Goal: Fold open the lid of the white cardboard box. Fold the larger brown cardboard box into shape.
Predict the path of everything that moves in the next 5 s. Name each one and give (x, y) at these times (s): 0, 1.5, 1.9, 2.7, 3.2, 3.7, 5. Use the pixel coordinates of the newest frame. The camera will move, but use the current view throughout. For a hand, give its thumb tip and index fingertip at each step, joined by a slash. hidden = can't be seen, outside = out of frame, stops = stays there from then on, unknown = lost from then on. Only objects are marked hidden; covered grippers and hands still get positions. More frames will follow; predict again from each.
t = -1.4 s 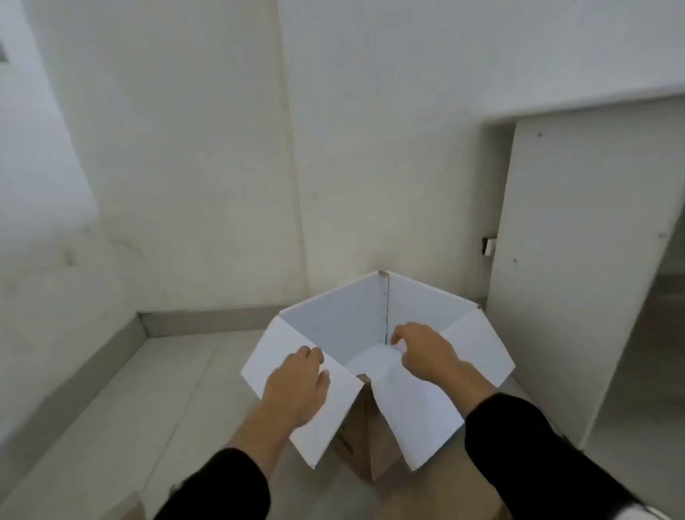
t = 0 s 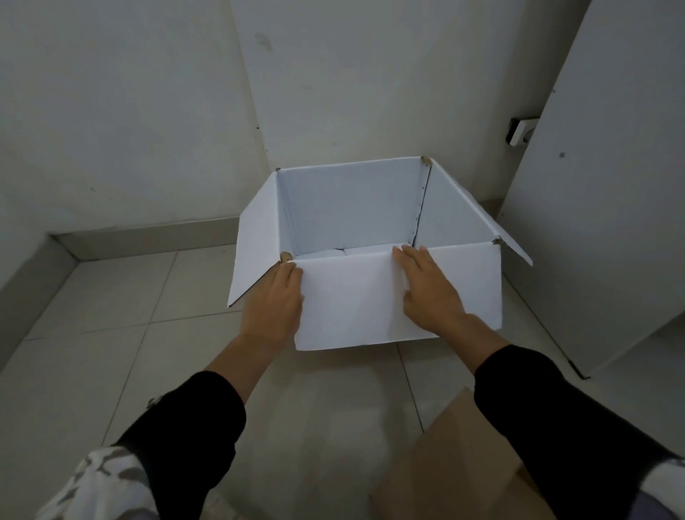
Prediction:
white cardboard box: (375, 252) (389, 278) stops
larger brown cardboard box: (460, 472) outside outside (470, 515) (465, 510) stops
left hand: (296, 288)/(295, 264) outside outside outside outside outside outside
right hand: (412, 290)/(400, 245) outside/(424, 517) outside outside outside outside outside

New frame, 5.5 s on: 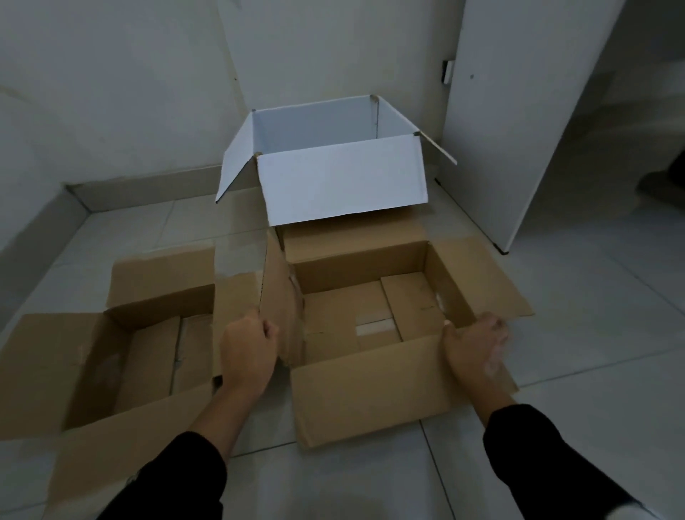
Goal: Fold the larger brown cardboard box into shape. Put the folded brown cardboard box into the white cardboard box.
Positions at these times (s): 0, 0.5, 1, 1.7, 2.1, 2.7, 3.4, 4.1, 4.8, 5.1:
larger brown cardboard box: (369, 316) (375, 317) (381, 329) (321, 289) (275, 152) (300, 63) (330, 123) (330, 152) (328, 141) (328, 141)
left hand: (265, 319)/(264, 333) (286, 316)/(283, 311) (289, 334)/(290, 327) (30, 291)/(47, 308) (61, 84)/(70, 92) (195, 24)/(195, 18) (252, 121)/(252, 119) (272, 141)/(269, 144) (219, 173)/(224, 171) (153, 276)/(161, 277)
right hand: (448, 325)/(487, 322) (465, 294)/(478, 296) (497, 299)/(488, 298) (534, 235)/(516, 223) (415, 88)/(408, 84) (384, 18)/(381, 24) (400, 104)/(398, 99) (378, 131)/(380, 129) (302, 149)/(298, 150) (260, 247)/(254, 244)

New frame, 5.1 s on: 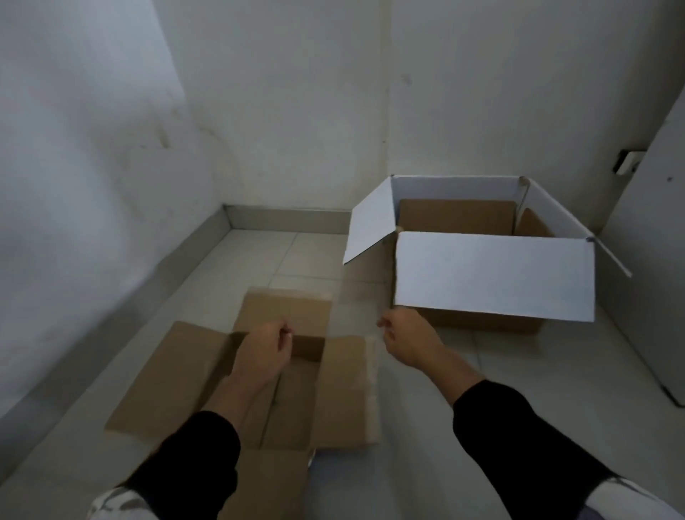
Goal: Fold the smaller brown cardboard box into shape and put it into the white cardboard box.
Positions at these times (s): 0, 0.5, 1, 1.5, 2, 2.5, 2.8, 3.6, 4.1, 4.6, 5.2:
white cardboard box: (487, 252) (487, 252) (487, 252) (487, 252) (487, 252) (487, 252) (487, 252) (487, 252) (480, 236) (516, 241) (559, 225)
smaller taped brown cardboard box: (268, 397) (267, 393) (277, 384) (269, 335) (350, 170) (468, 131) (495, 162) (476, 199) (519, 167) stops
left hand: (286, 333)/(291, 334) (200, 453)/(193, 455) (204, 442)/(183, 434) (178, 358)/(177, 353) (266, 157)/(268, 162) (395, 129)/(394, 130) (426, 184)/(428, 172) (416, 232)/(412, 224) (414, 219)/(412, 219) (441, 231)/(419, 225) (500, 219)/(477, 215)
right hand: (387, 328)/(379, 322) (350, 388)/(366, 359) (342, 354)/(341, 344) (338, 296)/(345, 294) (430, 145)/(438, 150) (525, 113)/(532, 114) (548, 155)/(550, 158) (512, 242)/(510, 231) (520, 221)/(516, 231) (584, 239)/(593, 255) (641, 232)/(672, 219)

